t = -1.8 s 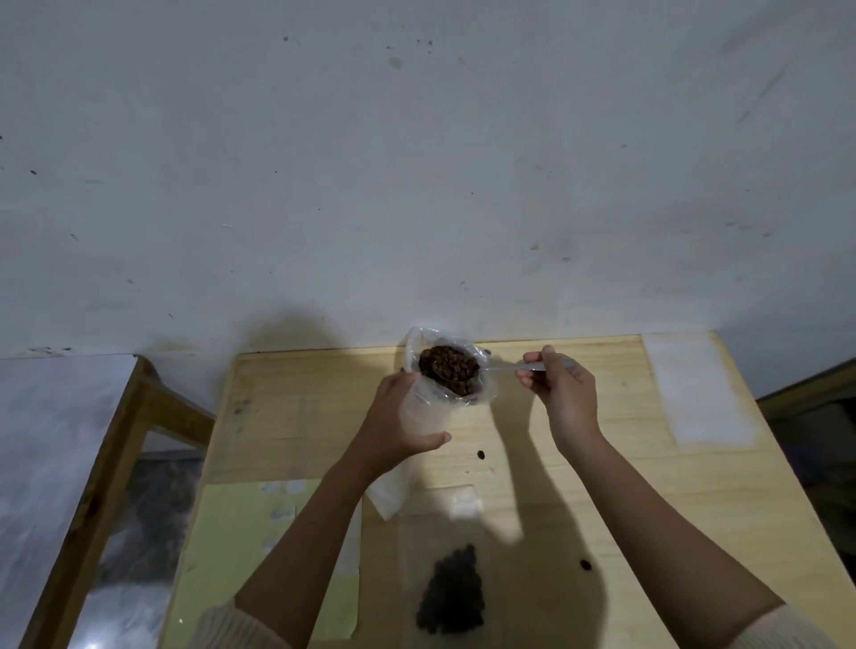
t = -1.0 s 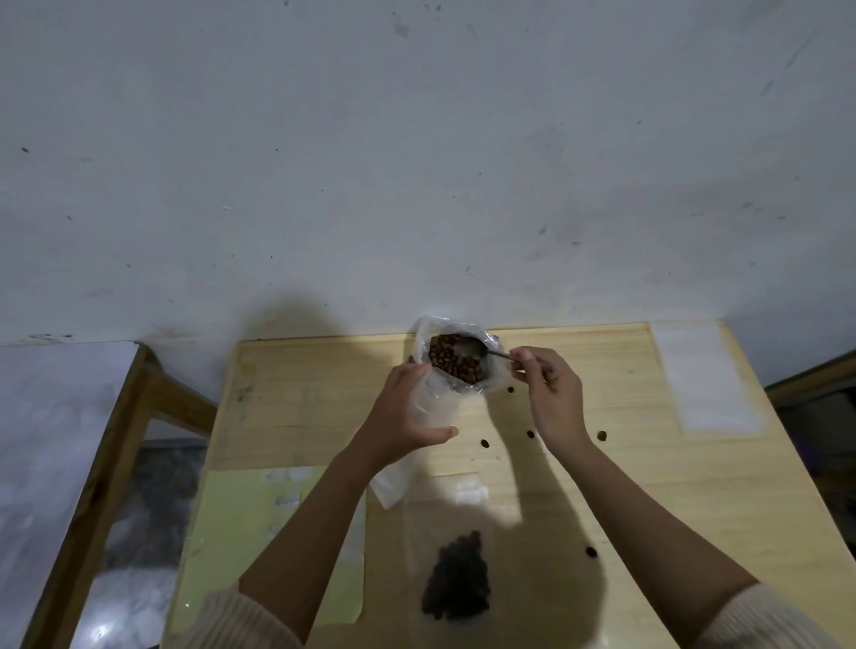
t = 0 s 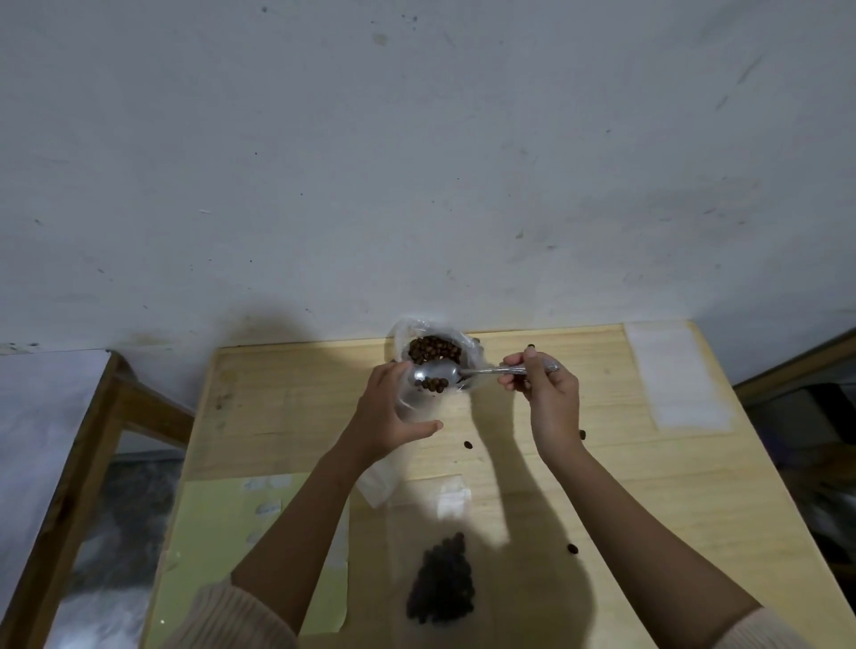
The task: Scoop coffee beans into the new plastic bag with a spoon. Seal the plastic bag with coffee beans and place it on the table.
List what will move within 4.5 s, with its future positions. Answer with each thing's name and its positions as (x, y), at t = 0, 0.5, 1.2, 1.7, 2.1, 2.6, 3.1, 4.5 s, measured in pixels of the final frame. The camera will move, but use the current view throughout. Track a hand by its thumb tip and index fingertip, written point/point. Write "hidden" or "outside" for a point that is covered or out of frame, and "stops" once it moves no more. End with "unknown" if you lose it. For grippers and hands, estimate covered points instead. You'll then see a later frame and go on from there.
metal spoon: (481, 371) (462, 384) (494, 365) (485, 371) (462, 374) (473, 372) stops
clear zip pouch: (401, 438) (393, 437) (394, 442) (383, 453) (373, 451) (412, 432) (424, 432) (439, 433)
left hand: (445, 427)/(413, 365) (441, 431)/(416, 367) (442, 432)/(409, 365) (434, 443)/(397, 375) (418, 437)/(385, 370) (453, 416)/(414, 349) (463, 410)/(419, 341) (422, 353)/(422, 348)
right hand: (528, 350)/(508, 364) (489, 372)/(471, 377) (543, 345)/(523, 358) (539, 362)/(519, 372) (488, 382)/(478, 377) (508, 365)/(498, 364) (456, 385)/(450, 392) (463, 372)/(468, 370)

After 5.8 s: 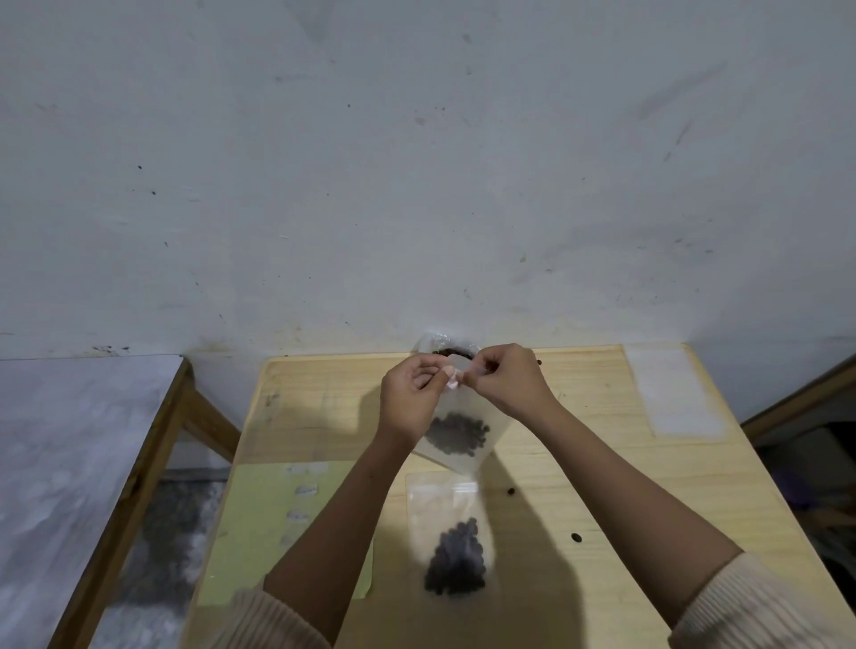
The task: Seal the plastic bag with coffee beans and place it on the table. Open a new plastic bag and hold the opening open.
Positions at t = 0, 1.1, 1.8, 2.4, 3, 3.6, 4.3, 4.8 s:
clear zip pouch: (459, 420) (454, 487) (448, 542) (445, 535) stops
clear zip pouch: (673, 389) (673, 389) (673, 389) (673, 389) (673, 389) (672, 384) (673, 376) (613, 373)
left hand: (449, 372)/(450, 363) (416, 436)/(409, 429) (418, 489)/(409, 479) (543, 438)/(534, 423) (661, 403)/(640, 383) (653, 383)/(634, 364) (657, 379)/(626, 336) (589, 367)/(584, 351)
right hand: (456, 376)/(472, 385) (478, 439)/(490, 436) (466, 487)/(472, 488) (590, 435)/(592, 432) (692, 403)/(702, 385) (691, 383)/(705, 383) (712, 369)/(710, 354) (657, 376)/(657, 368)

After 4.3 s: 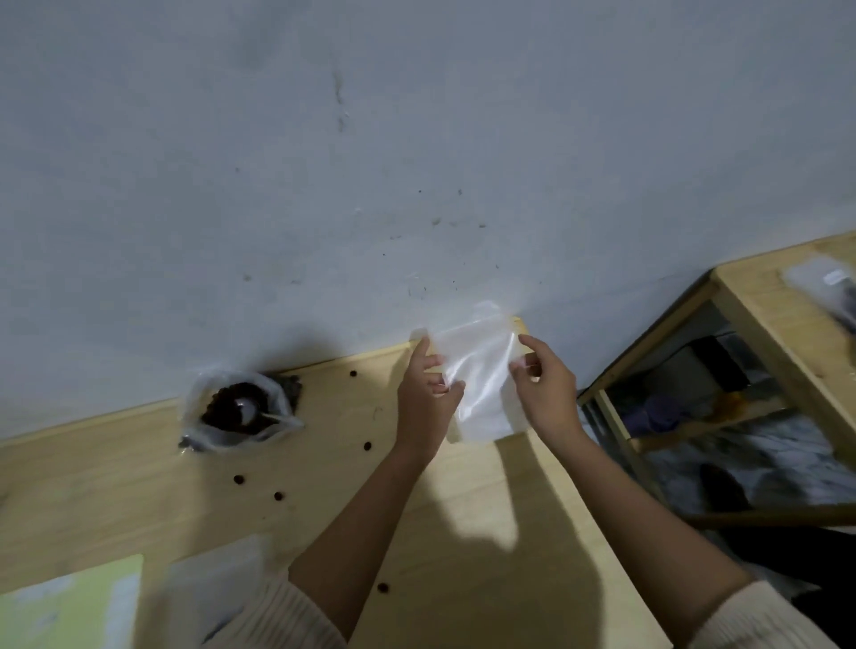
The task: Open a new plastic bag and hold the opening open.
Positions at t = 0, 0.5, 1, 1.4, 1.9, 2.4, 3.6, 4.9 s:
clear zip pouch: (477, 375) (379, 405) (194, 486) (49, 504) (2, 544) (4, 551) (65, 488) (80, 520)
left hand: (460, 383)/(425, 335) (351, 403)/(343, 384) (127, 454)/(131, 438) outside outside outside/(8, 490) (65, 500)/(71, 494) (102, 549)/(93, 462)
right hand: (515, 360)/(516, 340) (430, 398)/(425, 390) (260, 430)/(251, 401) (20, 432)/(48, 420) outside outside (99, 495)/(103, 505) (137, 499)/(108, 509)

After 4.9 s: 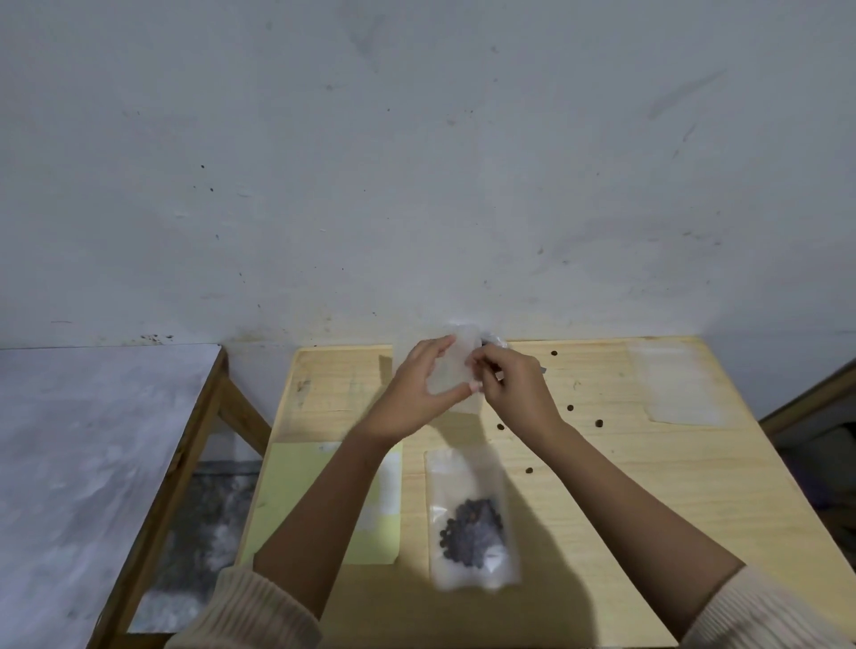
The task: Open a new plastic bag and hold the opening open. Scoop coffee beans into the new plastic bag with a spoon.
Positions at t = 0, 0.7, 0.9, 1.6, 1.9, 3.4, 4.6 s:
metal spoon: (516, 367) (516, 367) (516, 367) (516, 367) (499, 357) (506, 370) (534, 357)
clear zip pouch: (452, 371) (448, 384) (448, 385) (435, 386) (424, 402) (459, 388) (453, 398)
left hand: (477, 386)/(457, 340) (482, 424)/(462, 331) (479, 421)/(463, 335) (466, 417)/(448, 339) (461, 421)/(440, 355) (493, 390)/(466, 344) (487, 407)/(454, 354)
right hand: (485, 368)/(469, 368) (450, 398)/(464, 386) (446, 403)/(455, 381) (435, 392)/(435, 371) (499, 354)/(491, 341) (532, 358)/(518, 360) (563, 350)/(547, 352)

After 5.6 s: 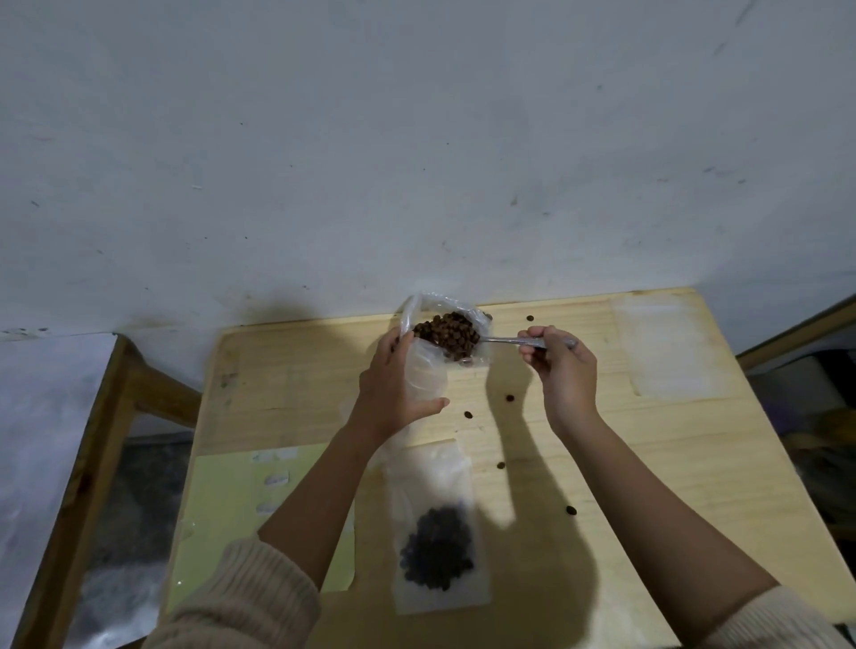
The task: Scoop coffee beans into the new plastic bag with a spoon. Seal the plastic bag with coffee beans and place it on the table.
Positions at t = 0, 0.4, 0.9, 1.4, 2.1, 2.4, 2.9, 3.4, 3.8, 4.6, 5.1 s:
metal spoon: (503, 340) (491, 342) (468, 351) (486, 340) (503, 345) (488, 345) (478, 347) stops
clear zip pouch: (415, 391) (416, 393) (413, 395) (416, 390) (416, 389) (410, 388) (389, 389) (392, 388) (407, 418) (433, 446) (433, 433)
left hand: (447, 406)/(410, 334) (448, 404)/(413, 331) (453, 407)/(422, 335) (451, 408)/(419, 338) (454, 410)/(419, 333) (449, 409)/(419, 332) (434, 402)/(393, 328) (439, 403)/(392, 317) (378, 373)/(375, 360) (394, 383)/(399, 394) (415, 391)/(413, 397)
right hand: (543, 334)/(531, 334) (538, 332)/(522, 335) (498, 346)/(480, 349) (529, 334)/(515, 334) (552, 340)/(537, 341) (525, 348)/(511, 346) (515, 352)/(509, 343) (418, 379)/(410, 374) (442, 362)/(437, 374) (437, 386)/(442, 384) (432, 393)/(437, 396)

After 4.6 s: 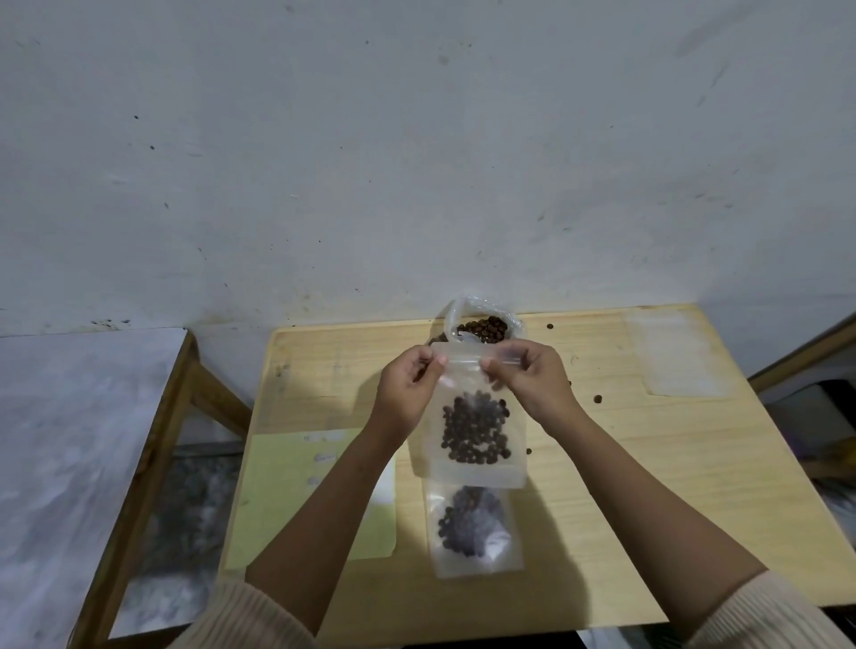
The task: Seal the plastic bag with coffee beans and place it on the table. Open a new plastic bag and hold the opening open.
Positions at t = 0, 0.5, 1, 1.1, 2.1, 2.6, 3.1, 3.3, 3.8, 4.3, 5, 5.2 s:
clear zip pouch: (475, 415) (474, 405) (461, 420) (466, 437) (473, 505) (460, 475) stops
clear zip pouch: (677, 352) (677, 352) (677, 352) (677, 352) (677, 352) (677, 352) (677, 352) (677, 352) (680, 357) (684, 353) (730, 328) (737, 312)
left hand: (443, 359)/(448, 367) (459, 367)/(457, 374) (435, 378)/(434, 380) (435, 390)/(433, 391) (442, 447)/(426, 425) (660, 309)/(643, 301) (669, 362)/(646, 343) (667, 362)/(651, 344) (671, 371)/(645, 344) (679, 367)/(642, 357) (665, 371)/(643, 353) (664, 326)/(645, 302)
right hand: (480, 362)/(483, 362) (475, 368)/(480, 370) (479, 382)/(487, 387) (480, 393)/(490, 400) (494, 443)/(497, 419) (684, 341)/(680, 327) (702, 363)/(699, 346) (699, 359)/(705, 341) (703, 356)/(708, 349) (717, 351)/(715, 348) (772, 315)/(762, 304) (781, 294)/(769, 279)

